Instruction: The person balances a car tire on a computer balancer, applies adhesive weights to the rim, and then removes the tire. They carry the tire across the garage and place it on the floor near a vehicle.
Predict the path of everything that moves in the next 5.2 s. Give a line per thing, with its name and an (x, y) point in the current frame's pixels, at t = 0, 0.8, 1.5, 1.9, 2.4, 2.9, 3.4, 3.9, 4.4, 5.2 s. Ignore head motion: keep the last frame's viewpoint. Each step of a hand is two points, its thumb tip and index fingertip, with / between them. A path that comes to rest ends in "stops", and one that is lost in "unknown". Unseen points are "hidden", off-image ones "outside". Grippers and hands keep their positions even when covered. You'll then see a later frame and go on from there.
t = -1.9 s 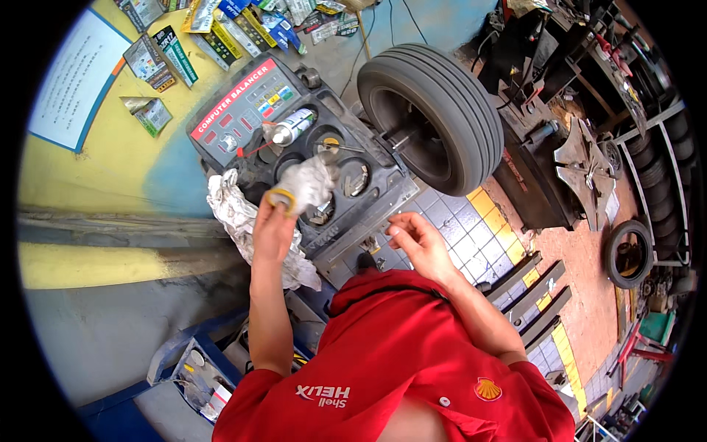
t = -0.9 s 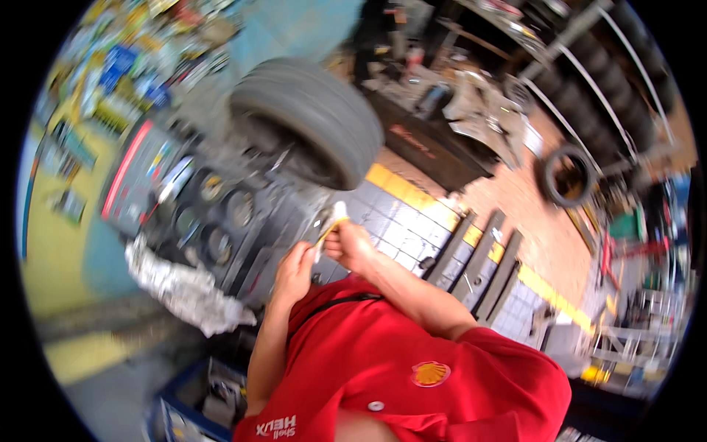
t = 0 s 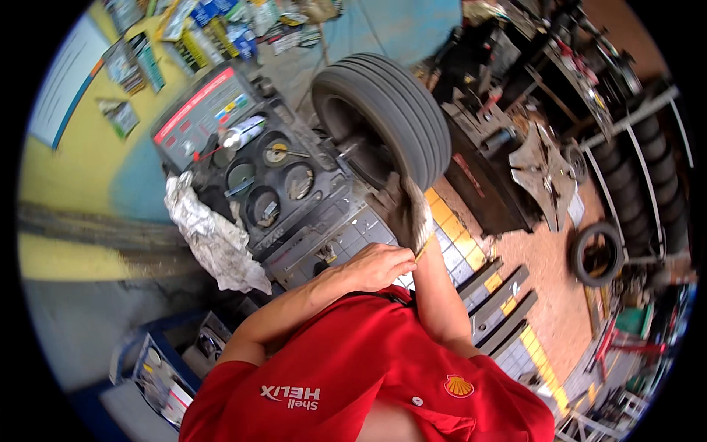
dirty white rag: (210, 234) (210, 234) (202, 259) (145, 263) (142, 237) (152, 225) (198, 213) stops
white work glove with yellow cuff: hidden hidden hidden hidden hidden (326, 253) (326, 253) (326, 253) (326, 253) (390, 270)
left hand: (411, 268)/(407, 265) (250, 168)/(242, 162) (163, 247)/(160, 237) (107, 265)/(109, 249) (96, 227)/(96, 221) (112, 204)/(108, 207) (275, 216)/(272, 211) (328, 277)/(323, 276) (319, 267)/(315, 264) (366, 270)/(368, 266)
right hand: (405, 181)/(395, 178) (440, 200)/(405, 196) (444, 213)/(422, 222) (455, 224)/(436, 232) (464, 257)/(448, 260) (458, 249)/(443, 257) (458, 263)/(440, 264) (441, 281)/(428, 279) (430, 321)/(419, 318) (435, 307)/(428, 306)

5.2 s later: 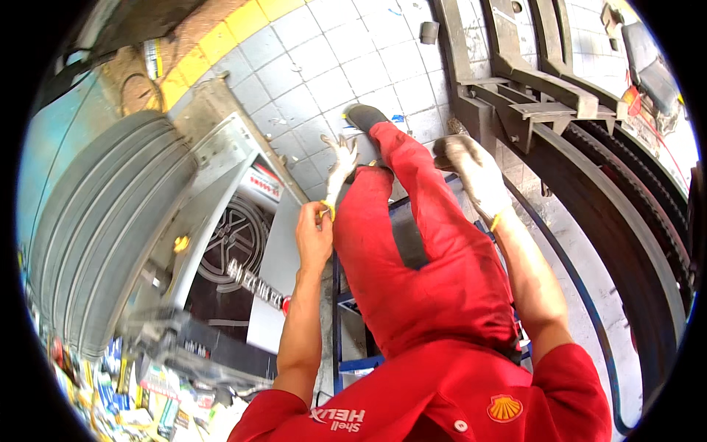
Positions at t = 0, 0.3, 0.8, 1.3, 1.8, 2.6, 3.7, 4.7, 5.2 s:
car wheel with silver alloy rim: (108, 232) (108, 232) (108, 232) (108, 232) (108, 232) (93, 233) (128, 236) (125, 241) (140, 231)
white work glove with yellow cuff: (339, 166) (349, 279) (298, 398) (224, 361) (202, 369) hidden hidden hidden hidden
black quick-release wing nut: hidden hidden hidden hidden hidden hidden (62, 224) (76, 202) (46, 168)
left hand: (326, 211)/(322, 204) (340, 294)/(334, 277) (337, 432)/(312, 438) (257, 373)/(228, 351) (179, 360)/(160, 330) (64, 359)/(64, 325) (88, 340)/(115, 342) (82, 338)/(105, 346) (107, 340)/(105, 335)
right hand: (451, 144)/(440, 145) (381, 301)/(389, 263) (317, 356)/(327, 327) (280, 382)/(283, 346) (274, 405)/(266, 377) (155, 418)/(148, 404) (110, 179)/(113, 155) (126, 166)/(128, 134) (91, 141)/(112, 107)

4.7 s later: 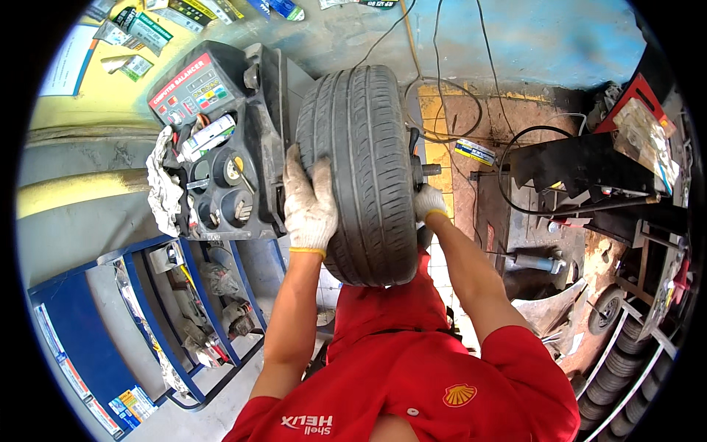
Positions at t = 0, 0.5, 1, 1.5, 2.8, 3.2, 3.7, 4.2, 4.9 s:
black quick-release wing nut: (418, 171) (469, 168) (514, 242) (539, 241) stops
metal centering cone: hidden hidden hidden hidden (419, 172) (413, 169) (407, 166) (408, 165) (513, 224)
left hand: (322, 162)/(291, 146) (294, 148)/(297, 123) (285, 148)/(282, 119) (278, 141)/(275, 118) (271, 149)/(305, 148) (293, 160)/(323, 161) (298, 144)/(319, 144) (286, 142)/(310, 141) (277, 135)/(299, 136)
right hand: (401, 192)/(422, 185) (443, 181)/(449, 191) (488, 232)/(479, 240) (516, 236)/(514, 250) (416, 191)/(425, 171) (414, 175)/(416, 163) (405, 185)/(407, 172) (407, 182)/(405, 171) (502, 225)/(513, 229)

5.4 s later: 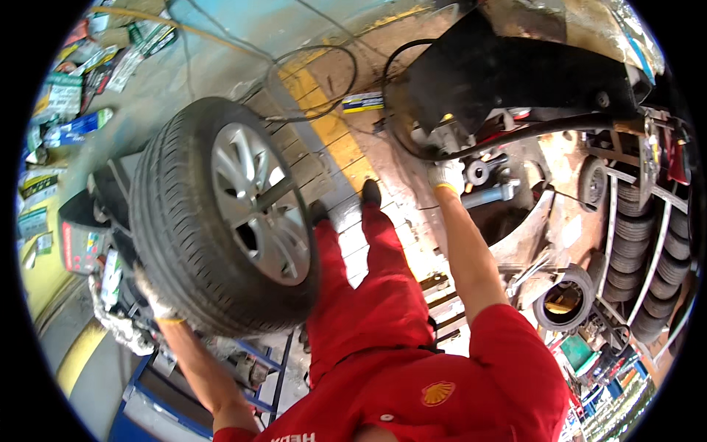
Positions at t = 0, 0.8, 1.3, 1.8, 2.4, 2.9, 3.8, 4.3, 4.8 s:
car wheel with silver alloy rim: (224, 217) (238, 227) (280, 208) (353, 291) (387, 324) (395, 311) (407, 311) (412, 318) (402, 340)
wheel center cap: hidden hidden hidden hidden hidden hidden hidden (540, 200) (410, 343)
left hand: (135, 264)/(153, 243) (146, 266)/(169, 238) (177, 219)/(206, 189) (310, 286)/(321, 254) (372, 306)/(369, 290) (434, 225)/(426, 208) (476, 112)/(473, 107) (531, 198)/(526, 180) (407, 335)/(408, 330)
right hand: (425, 161)/(438, 159) (268, 227)/(273, 225) (319, 218)/(315, 213) (361, 304)/(359, 291) (397, 349)/(395, 347) (396, 343)/(389, 340) (401, 335)/(404, 342) (404, 333)/(407, 340) (398, 331)/(415, 337)

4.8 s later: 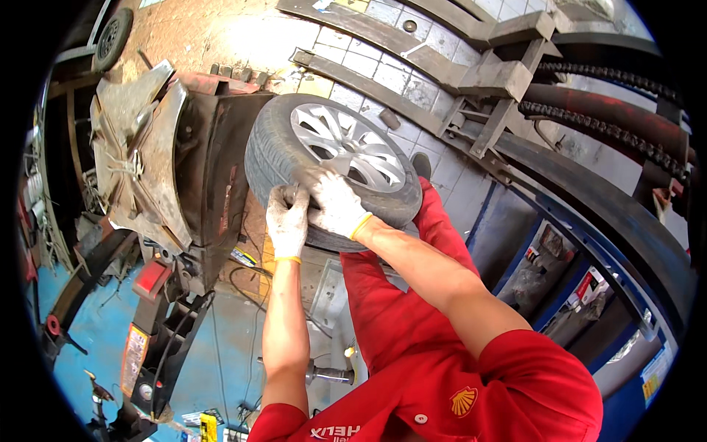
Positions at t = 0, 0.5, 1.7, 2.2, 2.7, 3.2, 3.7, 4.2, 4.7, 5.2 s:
car wheel with silver alloy rim: (331, 168) (345, 157) (334, 168) (330, 169) (321, 151) (329, 129) (358, 40) outside outside outside
wheel center cap: (298, 196) (377, 134) (344, 160) (344, 160) hidden hidden hidden hidden hidden hidden
left hand: (303, 189)/(297, 192) (302, 161)/(276, 154) (277, 202)/(256, 191) (285, 214)/(260, 199) (273, 174)/(261, 161) (280, 186)/(287, 187) (313, 74)/(303, 68) (382, 10)/(345, 1) outside outside
right hand: (306, 210)/(299, 173) (377, 132)/(382, 128) (361, 115)/(375, 108) (360, 152)/(365, 148) (350, 249)/(375, 207) (335, 195)/(367, 175) (393, 82)/(416, 78) (419, 0)/(459, 9) outside outside

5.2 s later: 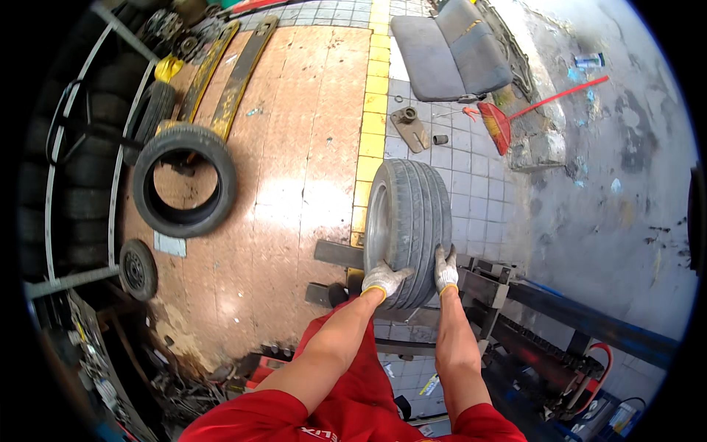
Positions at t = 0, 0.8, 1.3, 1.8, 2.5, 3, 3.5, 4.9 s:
car wheel with silver alloy rim: (408, 232) (372, 115) (369, 42) (365, 6) outside outside outside outside
left hand: (410, 269)/(379, 262) (236, 126)/(234, 137) (232, 30)/(226, 43) outside outside outside outside outside
right hand: (439, 245)/(452, 243) (407, 112)/(414, 128) (405, 25)/(411, 38) outside/(399, 15) outside outside outside outside

